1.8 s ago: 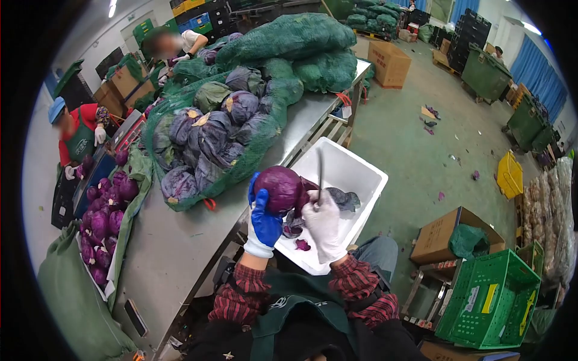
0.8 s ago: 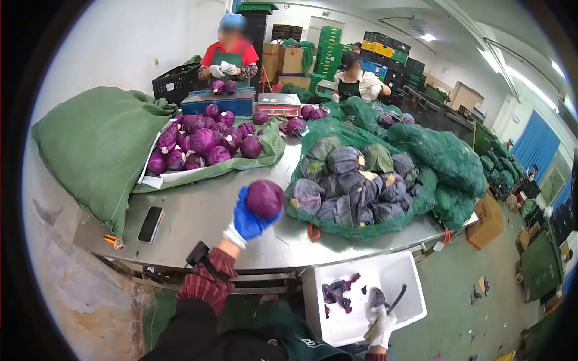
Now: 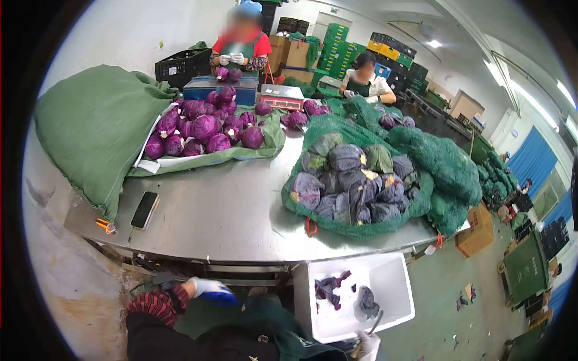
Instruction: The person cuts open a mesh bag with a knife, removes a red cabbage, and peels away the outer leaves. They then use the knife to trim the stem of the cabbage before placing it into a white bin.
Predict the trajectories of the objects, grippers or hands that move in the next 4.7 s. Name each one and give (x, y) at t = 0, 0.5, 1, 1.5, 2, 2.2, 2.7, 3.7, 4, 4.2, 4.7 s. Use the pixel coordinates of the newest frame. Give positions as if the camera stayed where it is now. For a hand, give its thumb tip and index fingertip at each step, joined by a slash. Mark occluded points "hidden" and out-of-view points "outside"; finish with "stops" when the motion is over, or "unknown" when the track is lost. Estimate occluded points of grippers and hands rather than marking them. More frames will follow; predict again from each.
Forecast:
curved knife: (372, 329) hidden hidden hidden outside outside outside (367, 250) (370, 257) (372, 262) (375, 271)

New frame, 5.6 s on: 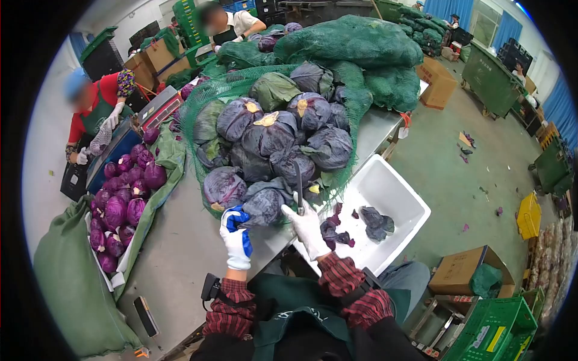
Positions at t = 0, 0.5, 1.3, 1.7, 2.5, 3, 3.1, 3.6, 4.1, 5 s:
curved knife: (299, 190) (345, 173) (357, 187) (322, 189) (320, 213) (319, 227) (317, 227) (313, 219) (332, 212) hidden
small leafy red cabbage: (266, 203) (304, 193) (298, 201) (298, 214) (300, 226) (301, 225) (300, 224) (297, 225) (305, 213) (299, 214)
left hand: (247, 226)/(243, 220) (274, 218)/(267, 215) (305, 216)/(296, 188) (300, 237)/(301, 206) (307, 236)/(301, 200) (306, 235)/(302, 199) (305, 235)/(301, 200) (301, 237)/(292, 202) (316, 211)/(313, 196) (303, 211)/(302, 194)
right hand: (283, 207)/(296, 194) (326, 194)/(327, 198) (343, 205)/(343, 205) (304, 208)/(316, 193) (346, 229)/(352, 223) (327, 244)/(329, 242) (322, 239)/(325, 236) (311, 234)/(314, 227) (321, 223)/(327, 211) (352, 239)/(354, 242)

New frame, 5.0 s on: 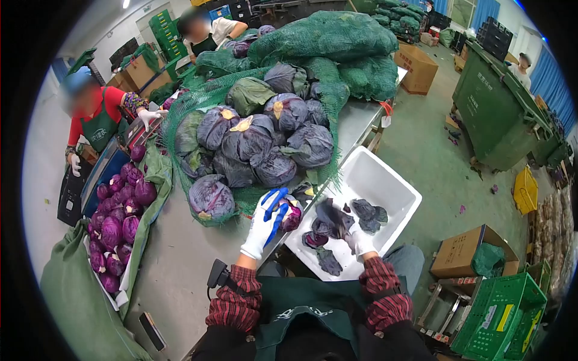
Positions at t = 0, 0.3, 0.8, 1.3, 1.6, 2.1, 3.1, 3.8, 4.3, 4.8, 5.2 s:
curved knife: hidden hidden (302, 185) (334, 193) (331, 176) (297, 201) hidden (297, 190) (317, 205) (319, 198) (299, 197)
small leafy red cabbage: (284, 214) (284, 211) (286, 213) (276, 218) (274, 214) (277, 213) (275, 211) (277, 217) (276, 224) stops
left hand: (286, 210)/(284, 194) (287, 201)/(283, 186) (290, 209)/(288, 193) (274, 221)/(265, 201) (271, 208)/(263, 195) (278, 204)/(270, 191) (272, 200)/(270, 189) (276, 216)/(269, 197) (284, 232)/(270, 201) (290, 245)/(274, 205) (289, 241)/(271, 208)
right hand: (344, 233)/(347, 236) (349, 229)/(354, 239) (295, 204)/(301, 199) (325, 205)/(334, 206) (322, 181)/(340, 169) (303, 217)/(309, 206) (323, 233)/(329, 228) (300, 203)/(303, 203) (303, 220)/(316, 209) (316, 214)/(317, 213) (288, 213)/(293, 208)

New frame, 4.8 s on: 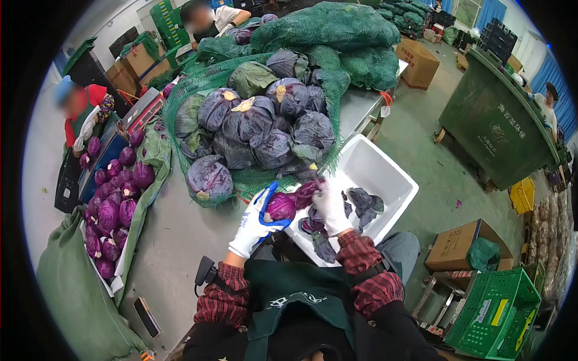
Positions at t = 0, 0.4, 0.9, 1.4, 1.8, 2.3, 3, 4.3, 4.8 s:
curved knife: (317, 180) (298, 177) (301, 176) (304, 175) (304, 178) (313, 177) (323, 176) (326, 183) (376, 194)
small leafy red cabbage: (278, 208) (279, 205) (289, 210) (281, 198) (287, 194) (285, 195) (289, 203) (248, 177) (122, 188)
left hand: (288, 224)/(273, 185) (286, 220)/(270, 187) (301, 221)/(291, 188) (286, 213)/(274, 181) (296, 202)/(285, 177) (291, 203)/(282, 177) (297, 214)/(283, 181) (223, 182)/(248, 168) (103, 196)/(115, 183)
right hand: (314, 196)/(315, 195) (287, 192)/(291, 189) (308, 196)/(315, 198) (298, 192)/(298, 185) (307, 191)/(311, 188) (294, 200)/(302, 176) (313, 193)/(319, 190) (317, 217)/(315, 216) (374, 210)/(380, 218)

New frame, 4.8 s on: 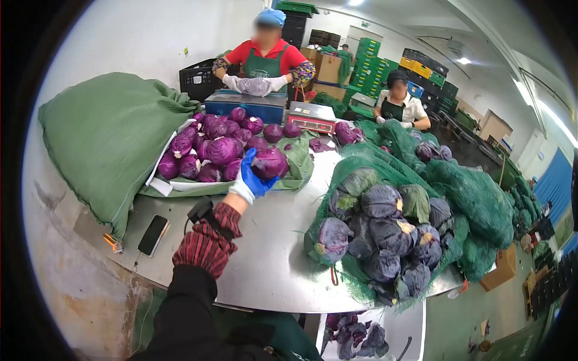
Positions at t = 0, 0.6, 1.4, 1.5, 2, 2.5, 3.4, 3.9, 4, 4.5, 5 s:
curved knife: (406, 347) (403, 339) (364, 299) (359, 301) (391, 293) (396, 324) (371, 320) (358, 318) (358, 317) (361, 315) (366, 294)
round leafy red cabbage: (331, 239) (331, 239) (331, 288) (334, 291) (358, 296) (347, 291) (344, 293) (350, 299) (350, 298) (358, 299) (333, 288)
left hand: (252, 149)/(265, 151) (303, 161)/(313, 164) (348, 284)/(356, 270) (351, 285)/(357, 271) (357, 295)/(369, 280) (357, 285)/(364, 275) (355, 299)/(366, 276) (360, 309)/(376, 286) (362, 303)/(376, 283) (371, 309)/(382, 288) (342, 293)/(347, 269)
right hand: (394, 356)/outside (389, 347)/(388, 348) (348, 305)/(340, 311) (342, 306)/(331, 312) (376, 303)/(392, 297) (389, 326)/(387, 328) (392, 333)/(397, 334) (348, 322)/(349, 322) (350, 323)/(354, 323) (358, 323)/(358, 323) (351, 301)/(351, 297)

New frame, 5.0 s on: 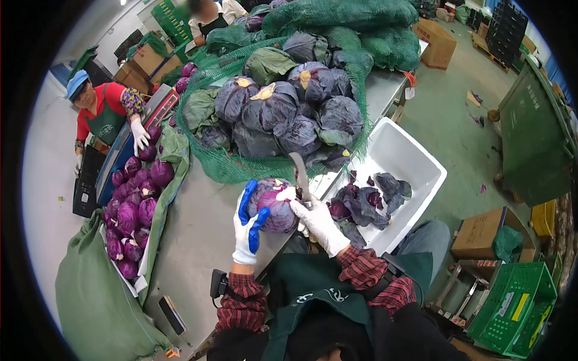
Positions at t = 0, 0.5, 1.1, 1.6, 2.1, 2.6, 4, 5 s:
curved knife: (302, 180) (382, 159) (349, 209) (341, 163) (345, 169) (348, 173) (319, 173) (320, 174)
round leafy red cabbage: (274, 206) (296, 188) (301, 184) (310, 193) (299, 194) (293, 197) stops
left hand: (268, 209)/(254, 184) (284, 176)/(279, 160) (291, 167)/(287, 156) (305, 186)/(296, 169) (291, 195)/(275, 173) (288, 197)/(271, 176) (288, 196)/(275, 176) (287, 201)/(271, 179)
right hand: (291, 204)/(296, 195) (375, 175)/(382, 170) (348, 218)/(358, 202) (341, 183)/(346, 181) (331, 195)/(340, 176) (351, 187)/(354, 187) (318, 188)/(320, 189) (321, 187)/(323, 189)

